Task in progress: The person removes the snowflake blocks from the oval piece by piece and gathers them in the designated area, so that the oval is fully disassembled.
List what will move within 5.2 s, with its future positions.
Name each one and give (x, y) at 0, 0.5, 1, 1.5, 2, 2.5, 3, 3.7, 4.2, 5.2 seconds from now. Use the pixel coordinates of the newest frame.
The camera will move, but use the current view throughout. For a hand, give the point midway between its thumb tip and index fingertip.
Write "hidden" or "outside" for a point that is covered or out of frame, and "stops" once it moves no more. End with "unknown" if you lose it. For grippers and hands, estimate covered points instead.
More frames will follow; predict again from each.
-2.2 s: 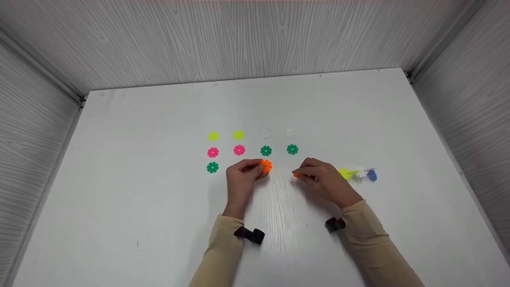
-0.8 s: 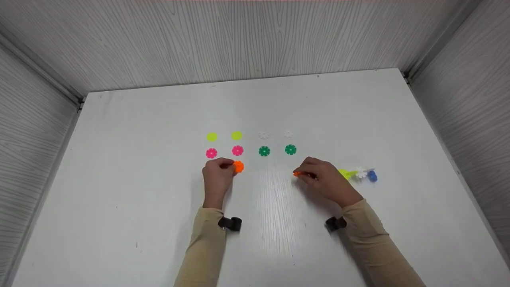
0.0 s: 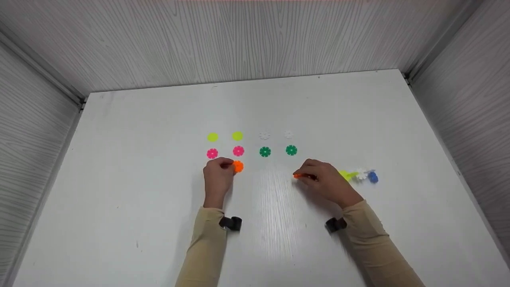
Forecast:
chain of interlocked snowflake blocks: (343, 175) (344, 174) (340, 173) (336, 176) (324, 181) (304, 180) (324, 189) (331, 179) (328, 185) (340, 178)
orange snowflake block: (297, 175) (297, 175) (295, 174) (287, 178) (282, 176) (282, 177) (283, 183) (283, 182) (283, 183) (264, 166)
left hand: (231, 160) (227, 160) (261, 164) (281, 171) (276, 168) (277, 170) (278, 175) (279, 174) (279, 176) (259, 159)

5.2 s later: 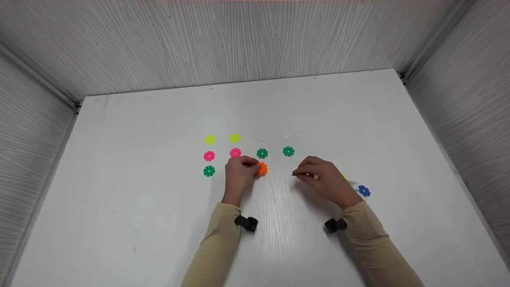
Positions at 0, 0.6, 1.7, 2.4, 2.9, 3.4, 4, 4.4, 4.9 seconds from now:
chain of interlocked snowflake blocks: (338, 179) (334, 183) (323, 184) (317, 181) (318, 178) stops
brown snowflake block: (297, 174) (297, 175) (288, 183) (284, 178) stops
left hand: (256, 161) (255, 162) (284, 178) (276, 173) stops

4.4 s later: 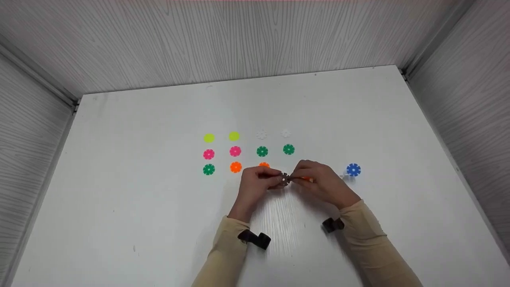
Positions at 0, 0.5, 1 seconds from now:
brown snowflake block: (284, 179) (285, 178) (271, 175)

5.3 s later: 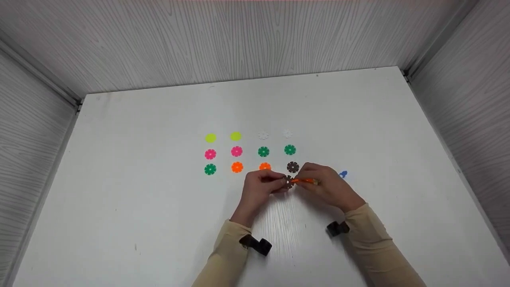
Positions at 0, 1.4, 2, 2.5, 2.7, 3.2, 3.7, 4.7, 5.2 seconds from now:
brown snowflake block: (288, 182) (218, 183) (210, 187) stops
orange snowflake block: (296, 180) (305, 177) (304, 177) (304, 177) (304, 177) (301, 177) (292, 181) (287, 182) (286, 184)
left hand: (283, 175) (211, 177) (204, 181) (202, 181) (202, 180) (222, 173) (281, 178) stops

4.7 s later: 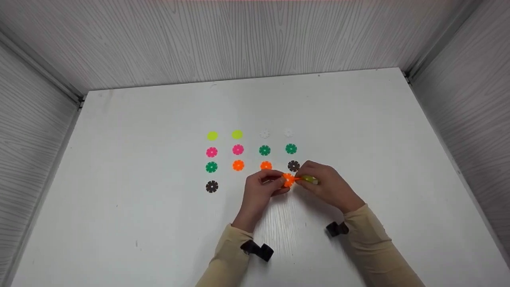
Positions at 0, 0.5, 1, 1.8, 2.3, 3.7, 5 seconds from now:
chain of interlocked snowflake blocks: (313, 180) (314, 182) (317, 180) (317, 178) (317, 178) (304, 185) (310, 181)
orange snowflake block: (288, 180) (287, 182) (256, 177) (237, 185) stops
orange snowflake block: (297, 179) (296, 181) (301, 178) (300, 177) (300, 178) (286, 178) (276, 181)
left hand: (281, 173) (280, 175) (250, 171) (230, 179) (230, 177) (282, 172) (270, 173)

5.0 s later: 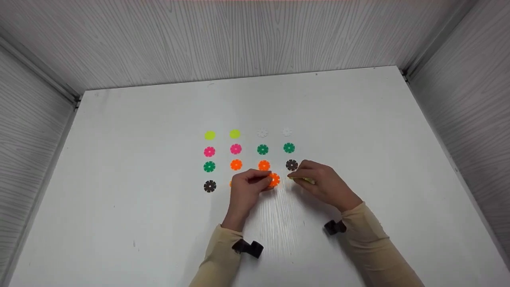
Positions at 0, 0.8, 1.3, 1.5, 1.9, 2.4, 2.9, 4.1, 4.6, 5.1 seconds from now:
yellow snowflake block: (295, 178) (299, 177) (299, 177) (299, 177) (296, 177) (288, 175) (286, 177) (289, 181) (285, 180) (276, 176)
left hand: (268, 172) (259, 177) (258, 178) (260, 175) (279, 170) (280, 169) (280, 170) (282, 174) (279, 172) (274, 171)

